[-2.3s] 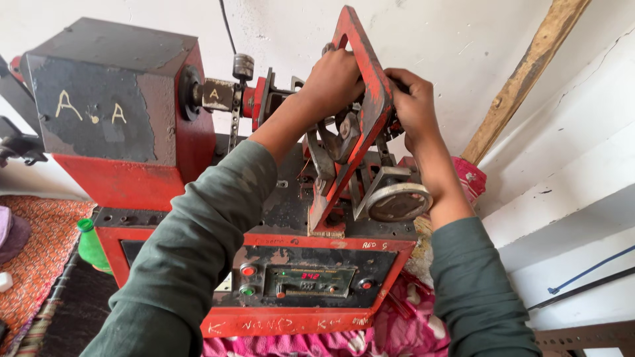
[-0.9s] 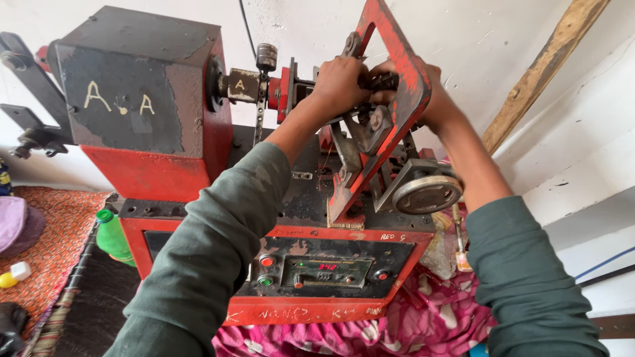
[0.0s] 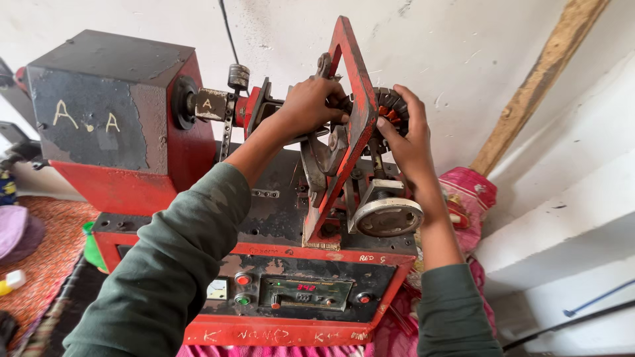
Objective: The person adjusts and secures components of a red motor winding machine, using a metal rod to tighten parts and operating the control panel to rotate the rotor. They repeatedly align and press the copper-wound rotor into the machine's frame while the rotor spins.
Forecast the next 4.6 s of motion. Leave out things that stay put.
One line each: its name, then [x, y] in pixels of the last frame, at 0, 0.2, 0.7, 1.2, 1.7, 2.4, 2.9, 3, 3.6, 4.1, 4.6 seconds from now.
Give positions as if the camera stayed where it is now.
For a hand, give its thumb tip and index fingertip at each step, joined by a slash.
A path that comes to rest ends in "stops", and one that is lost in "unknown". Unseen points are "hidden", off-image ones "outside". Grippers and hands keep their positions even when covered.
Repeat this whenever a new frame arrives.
copper-wound rotor: [379, 117] [372, 114] [364, 112] [364, 109] [366, 107] [369, 111] stops
metal lever rod with handle: [446, 241] [446, 241] [446, 241] [446, 241] [446, 241] [446, 237] [446, 235] [454, 230] [474, 234] [478, 238] [466, 224]
left hand: [343, 121]/[337, 104] [334, 117]/[331, 102] [321, 96]/[326, 86] [324, 88]/[326, 81] [343, 87]/[333, 84] [298, 104]/[306, 89] [456, 248]/[447, 250] [464, 250]/[453, 246] [455, 229]/[443, 213] [469, 252]/[492, 232] [483, 252]/[487, 242]
right hand: [378, 122]/[395, 90] [359, 112]/[390, 86] [365, 98]/[376, 81] [378, 91]/[380, 77] [390, 91]/[387, 79] [413, 126]/[424, 108] [438, 261]/[449, 253] [457, 267]/[468, 257] [513, 246]/[513, 249] [513, 237]/[502, 246] [512, 237]/[503, 236]

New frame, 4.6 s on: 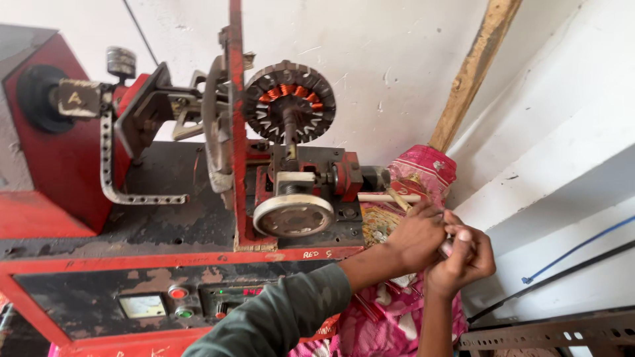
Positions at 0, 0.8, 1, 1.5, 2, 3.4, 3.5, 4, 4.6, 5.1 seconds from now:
metal lever rod with handle: [421, 218] [413, 222] [416, 217] [416, 218] [416, 221] [402, 230] [402, 230] [392, 232] [401, 220] [397, 229]
left hand: [442, 245]/[446, 234] [453, 271]/[461, 264] [458, 262]/[460, 258] [457, 261]/[462, 256] [455, 266]/[465, 254] [246, 123]/[253, 119] [235, 125]/[246, 119] [237, 138]/[248, 125] [251, 136]/[247, 117] [228, 127]/[242, 118]
right hand: [466, 230]/[458, 229] [458, 246]/[471, 227] [464, 237]/[465, 221] [472, 225]/[464, 235] [479, 230]/[468, 239] [444, 250]/[436, 270] [443, 248]/[435, 270] [427, 249]/[413, 271] [399, 253]/[401, 258] [394, 260]/[400, 262]

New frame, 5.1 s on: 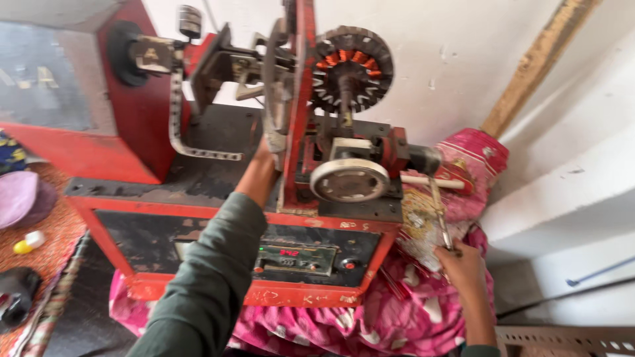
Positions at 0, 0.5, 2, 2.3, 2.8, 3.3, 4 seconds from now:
metal lever rod with handle: [440, 216] [461, 215] [471, 158] [474, 179] [467, 139] [455, 112] [436, 109]
left hand: [284, 98]/[298, 90] [298, 101]/[308, 89] [275, 93]/[284, 79] [271, 95]/[279, 83] [274, 102]/[263, 88] [279, 102]/[260, 90] [262, 110]/[270, 87]
right hand: [434, 247]/[440, 249] [463, 244]/[484, 245] [513, 141]/[512, 148] [511, 174]/[507, 179] [507, 106]/[508, 115] [476, 51]/[480, 53] [444, 42]/[451, 48]

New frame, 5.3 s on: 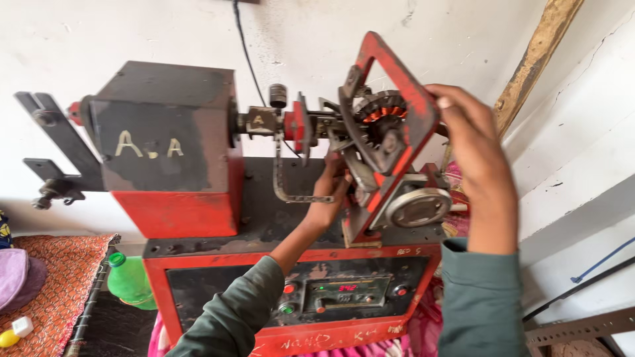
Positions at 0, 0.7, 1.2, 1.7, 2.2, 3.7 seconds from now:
copper-wound rotor: [383, 117] [383, 117] [383, 117] [383, 117] [383, 117] [401, 86]
perforated L-shaped winding arm with counterweight: [278, 167] [278, 167] [278, 167] [278, 167] [278, 167] [277, 137]
left hand: [350, 171]/[349, 154] [367, 173]/[374, 165] [365, 157]/[370, 152] [359, 158]/[366, 155] [348, 190]/[342, 172] [311, 172]/[306, 166]
right hand: [437, 101]/[423, 92] [440, 74]/[441, 37] [438, 45]/[439, 8] [430, 39]/[424, 18] [428, 51]/[432, 16] [397, 95]/[389, 76]

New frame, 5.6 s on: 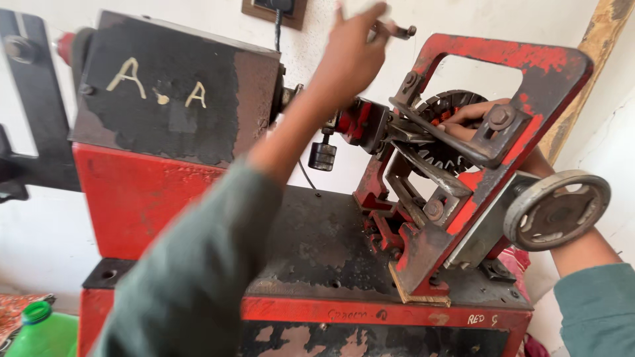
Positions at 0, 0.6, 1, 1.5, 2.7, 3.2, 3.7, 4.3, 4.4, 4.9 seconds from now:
perforated L-shaped winding arm with counterweight: [342, 50] [329, 84] [323, 138] [318, 183] [326, 158] [326, 158] [321, 156] [322, 169] stops
left hand: [404, 13]/outside [348, 143]/[320, 128] [354, 58]/[342, 48] [332, 63]/[329, 70] [379, 132]/[387, 104] [397, 127]/[379, 89] [330, 217]/[342, 200] [357, 147]/[358, 136] [356, 143]/[357, 136] [352, 141]/[351, 134]
right hand: [446, 128]/[444, 124] [449, 131]/[448, 128] [446, 130]/[445, 125] [444, 136]/[435, 126] [453, 139]/[439, 125] [450, 135]/[435, 120] [439, 136]/[428, 128] [433, 135]/[423, 125] [431, 132]/[422, 122] [426, 132]/[417, 125]

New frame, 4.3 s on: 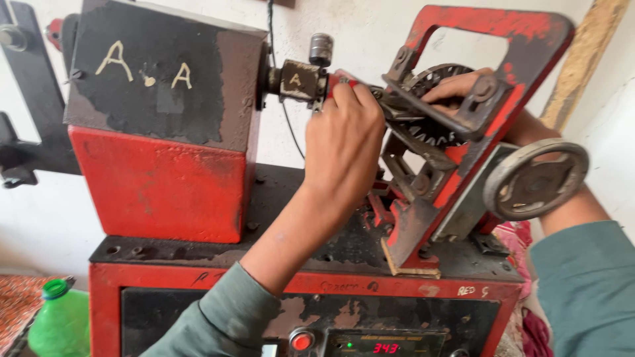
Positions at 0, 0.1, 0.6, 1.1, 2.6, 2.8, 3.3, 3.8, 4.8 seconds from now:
copper-wound rotor: [440, 107] [442, 108] [438, 105] [441, 106] [429, 117] stops
metal lever rod with handle: hidden hidden hidden hidden [530, 203] [526, 204] [531, 203] [475, 174] [474, 175]
left hand: [351, 125]/[351, 114] [350, 121]/[350, 114] [346, 119]/[345, 112] [518, 306]/[547, 297] [410, 225]/[415, 202] [396, 229]/[407, 207] [396, 231]/[402, 209] [473, 179]/[464, 175] [477, 181]/[466, 186]
right hand: [430, 111]/[420, 101] [429, 108]/[419, 98] [424, 109]/[415, 101] [442, 88]/[448, 79] [569, 170]/[575, 174] [562, 174]/[568, 176] [570, 176]/[572, 185] [477, 127]/[476, 146] [581, 43]/[574, 66]

